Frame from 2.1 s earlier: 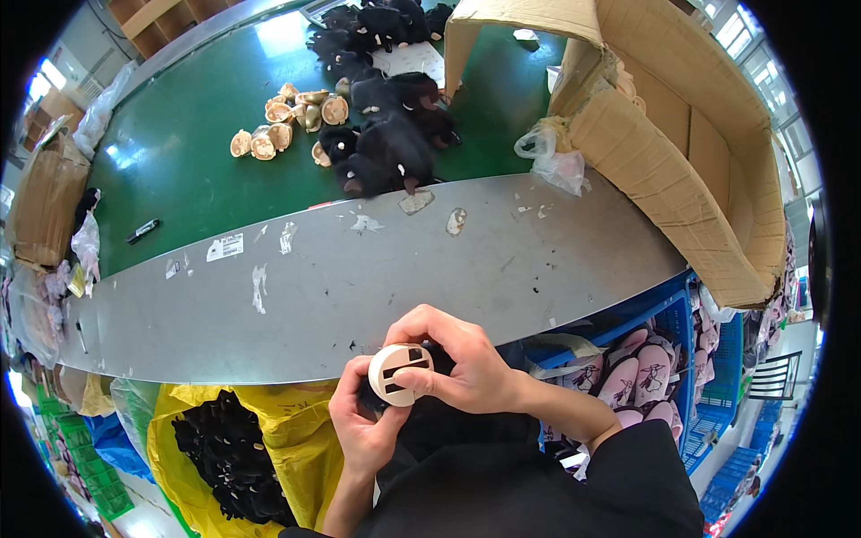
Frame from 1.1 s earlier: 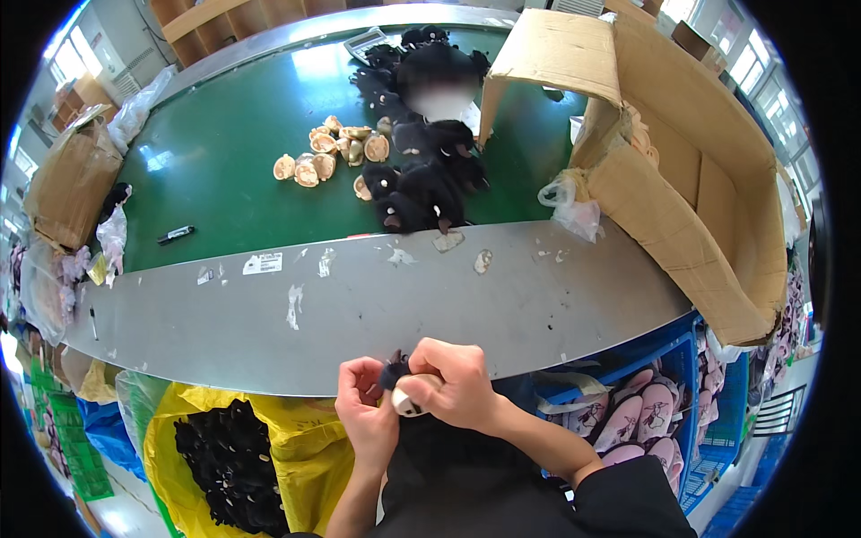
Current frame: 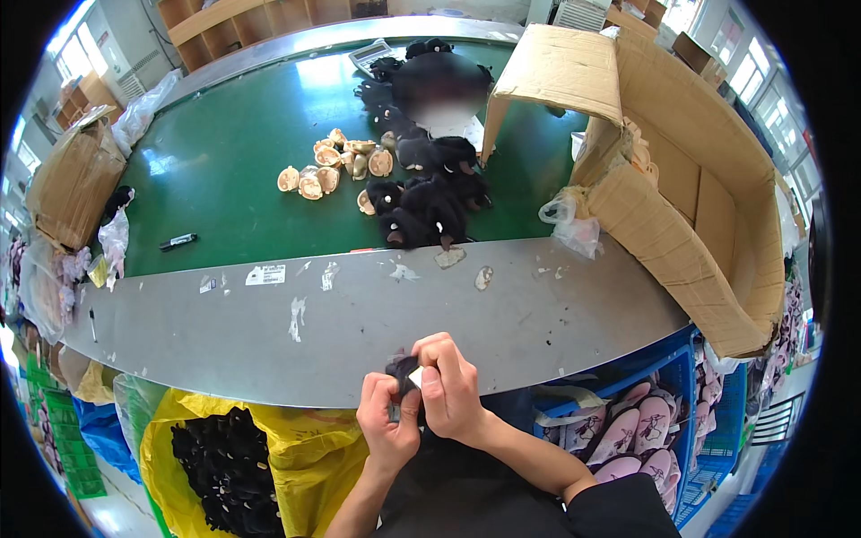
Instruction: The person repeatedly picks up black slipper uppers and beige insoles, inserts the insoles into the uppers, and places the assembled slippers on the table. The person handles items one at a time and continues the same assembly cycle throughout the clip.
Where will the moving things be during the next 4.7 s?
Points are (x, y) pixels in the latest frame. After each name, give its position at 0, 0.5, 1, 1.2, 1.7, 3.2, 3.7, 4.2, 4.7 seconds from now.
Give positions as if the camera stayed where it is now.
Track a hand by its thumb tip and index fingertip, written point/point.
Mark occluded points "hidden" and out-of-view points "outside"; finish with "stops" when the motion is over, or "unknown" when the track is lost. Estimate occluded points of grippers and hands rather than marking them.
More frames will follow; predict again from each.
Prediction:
black plush toy: (402, 373) (404, 380) (405, 377) (405, 371) (387, 392) (264, 430) (203, 500) hidden hidden
gold and beige plastic shell: (366, 202) (366, 202) (366, 202) (366, 202) (366, 202) (382, 184) (433, 197) hidden hidden
left hand: (418, 390)/(403, 397) (417, 392)/(406, 399) (397, 382)/(387, 391) (397, 388)/(385, 398) (404, 402)/(381, 366) (243, 431)/(245, 407) (194, 497)/(179, 485) (260, 485)/(240, 477) (248, 458)/(239, 452)
right hand: (425, 368)/(423, 362) (427, 359)/(419, 357) (408, 388)/(419, 351) (424, 379)/(428, 345) (422, 385)/(421, 357) (371, 179)/(378, 177) (436, 182)/(423, 187) (456, 204)/(453, 202) (445, 218)/(457, 203)

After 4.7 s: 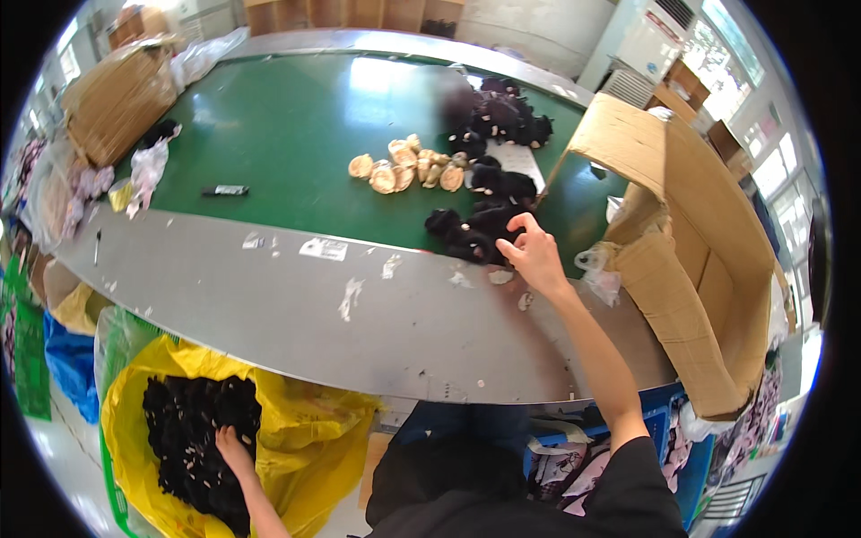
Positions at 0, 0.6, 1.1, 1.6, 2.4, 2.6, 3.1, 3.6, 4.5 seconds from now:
black plush toy: (459, 235) (456, 247) (460, 271) (448, 360) (461, 385) (443, 392) (440, 432) (459, 436) (458, 417)
left hand: (231, 426)/(222, 417) (411, 383)/(419, 357) (446, 373)/(451, 345) (452, 388)/(441, 364) (471, 430)/(457, 376) (474, 409)/(451, 380) (452, 432)/(439, 410) (462, 445)/(454, 404) (474, 436)/(454, 378)
right hand: (504, 245)/(517, 235) (479, 258)/(479, 260) (470, 300)/(486, 282) (475, 349)/(472, 363) (451, 401)/(460, 370) (461, 417)/(466, 379) (465, 401)/(469, 405) (478, 391)/(487, 401) (492, 375)/(492, 394)

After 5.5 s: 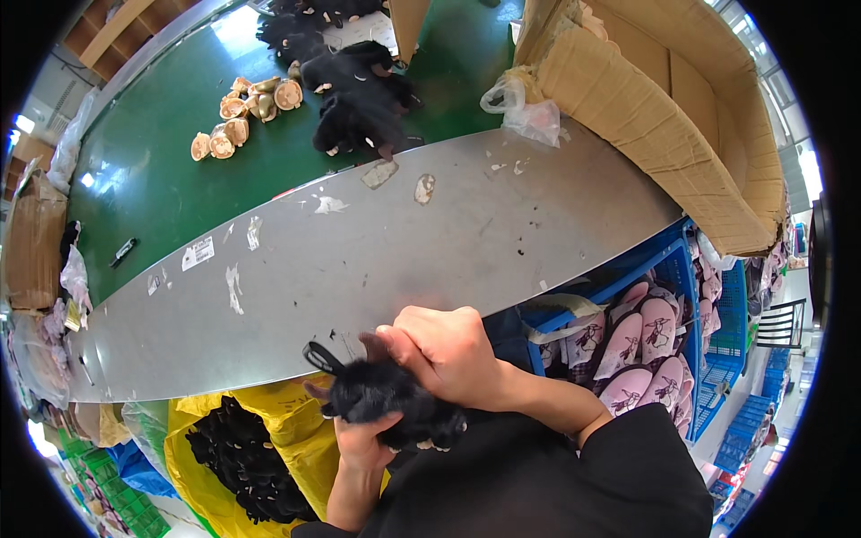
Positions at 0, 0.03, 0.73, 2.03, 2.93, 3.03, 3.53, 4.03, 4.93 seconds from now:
gold and beige plastic shell: hidden hidden hidden hidden (447, 324) (453, 342) (421, 397) (425, 387) (414, 382)
black plush toy: (390, 402) (390, 403) (389, 401) (394, 376) (364, 378) (364, 379) (354, 379) (349, 376) (344, 394)
left hand: (390, 414)/(373, 337) (390, 415)/(373, 340) (350, 392)/(363, 342) (408, 392)/(398, 391) (358, 373)/(334, 320) (356, 371)/(332, 317) (376, 379)/(350, 329) (363, 377)/(343, 328) (361, 393)/(336, 343)
right hand: (382, 332)/(397, 342) (383, 334)/(397, 343) (383, 321)/(411, 334) (381, 331)/(408, 340) (435, 314)/(421, 292) (436, 332)/(419, 316) (403, 399)/(403, 360) (402, 400)/(391, 365) (384, 395)/(378, 368)

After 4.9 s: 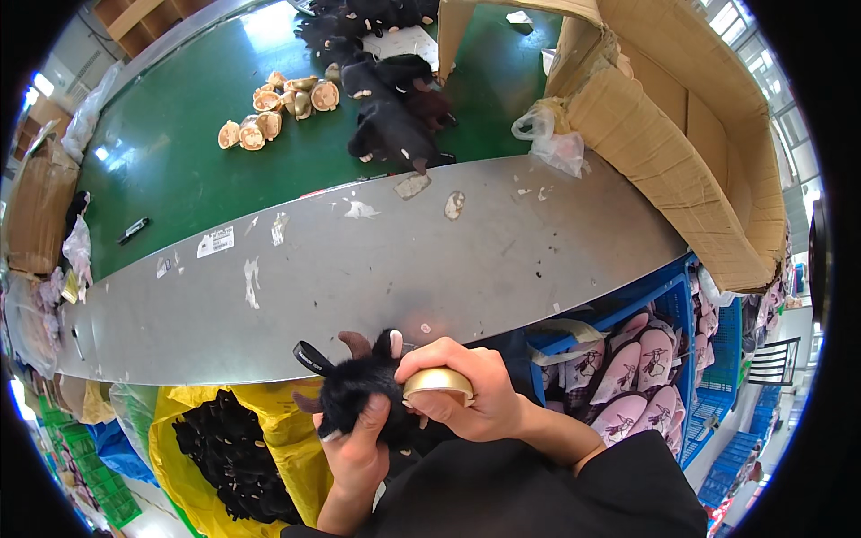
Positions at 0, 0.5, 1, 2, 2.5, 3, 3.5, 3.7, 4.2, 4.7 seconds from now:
gold and beige plastic shell: (439, 389) (411, 366) (440, 381) (430, 364) (439, 376) (520, 356) (542, 402) (524, 408) hidden hidden
black plush toy: (366, 397) (368, 374) (388, 381) (381, 366) (391, 375) (479, 351) (513, 383) (519, 389) (528, 397) (510, 384)
left hand: (384, 396)/(361, 346) (397, 384)/(384, 351) (397, 380)/(403, 370) (398, 377)/(390, 348) (401, 380)/(392, 361) (493, 362)/(466, 359) (499, 399)/(497, 368) (513, 407)/(513, 374) (531, 404)/(514, 368) (517, 404)/(489, 392)
right hand: (408, 400)/(405, 372) (389, 365)/(403, 330) (406, 402)/(418, 359) (422, 372)/(414, 338) (416, 388)/(423, 337) (500, 354)/(528, 314) (553, 419)/(533, 363) (547, 432)/(509, 389) (526, 418)/(552, 400) (515, 392)/(539, 381)

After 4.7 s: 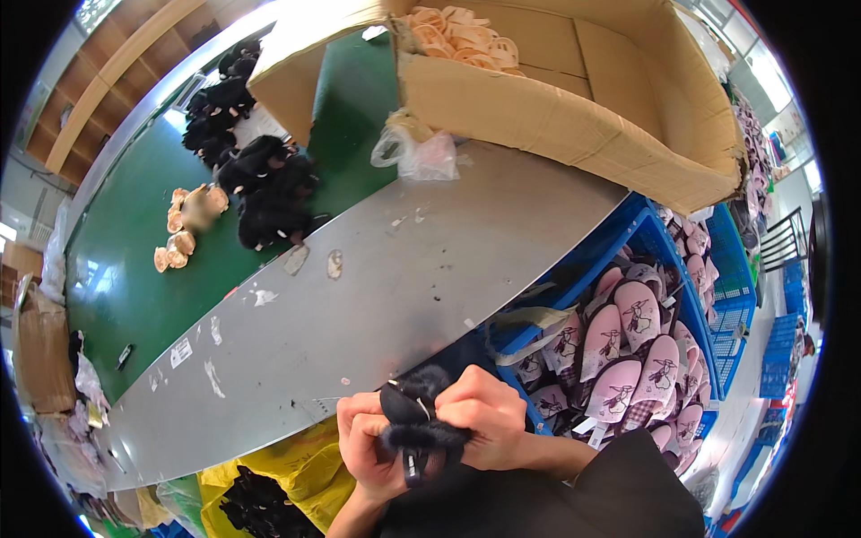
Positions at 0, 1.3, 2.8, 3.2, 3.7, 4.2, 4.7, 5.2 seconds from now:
black plush toy: (418, 420) (362, 373) (308, 429) (309, 431) (317, 433) (292, 410) (297, 397) (302, 387)
round beige slotted plastic cap: hidden hidden (296, 423) (305, 411) (323, 428) (311, 421) (311, 403) hidden
left hand: (441, 433)/(401, 430) (359, 395)/(325, 347) (334, 420)/(315, 408) (341, 412)/(308, 399) (344, 416)/(312, 407) (294, 416)/(295, 412) (307, 411)/(302, 419) (321, 403)/(316, 412)
right hand: (426, 425)/(435, 416) (523, 41)/(525, 38) (262, 386)/(296, 392) (275, 367)/(298, 382) (287, 383)/(323, 410) (301, 426)/(322, 402) (301, 410)/(338, 408) (301, 383)/(340, 398)

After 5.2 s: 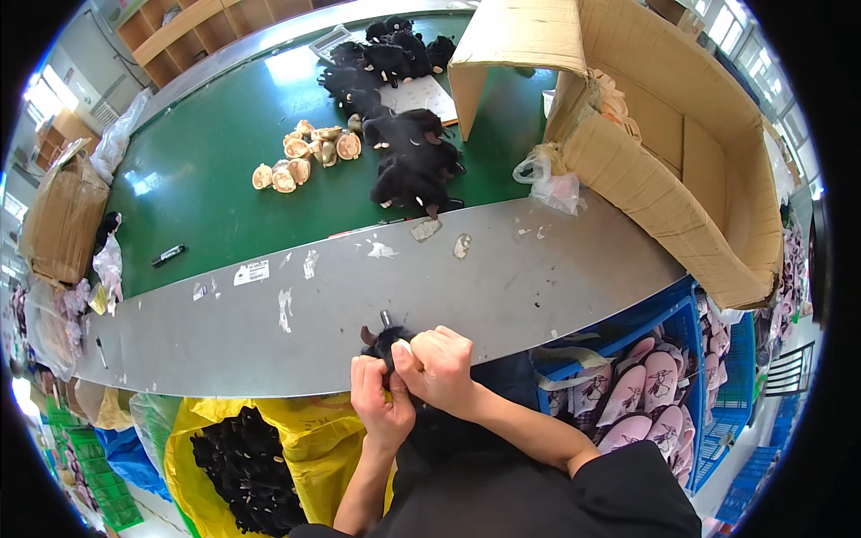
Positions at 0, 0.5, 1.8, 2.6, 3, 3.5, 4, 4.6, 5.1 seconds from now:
gold and beige plastic shell: (348, 145) (348, 145) (364, 154) (377, 152) (376, 154) (363, 291) (432, 344) (479, 351) (456, 373)
gold and beige plastic shell: (328, 153) (328, 153) (328, 153) (358, 167) (367, 179) (340, 295) (402, 342) (425, 366) (411, 392)
left hand: (400, 367)/(391, 375) (417, 375)/(405, 383) (299, 450)/(288, 445) (283, 449)/(278, 444) (263, 449)/(260, 440) (323, 302)/(347, 276) (383, 311)/(409, 318) (407, 330)/(435, 353) (404, 360)/(424, 384)
right hand: (399, 341)/(427, 366) (420, 306)/(430, 328) (358, 156)/(369, 148) (370, 145)/(370, 156) (373, 141)/(372, 157) (355, 274)/(356, 274) (440, 325)/(414, 336) (483, 316)/(453, 359) (457, 337)/(431, 371)

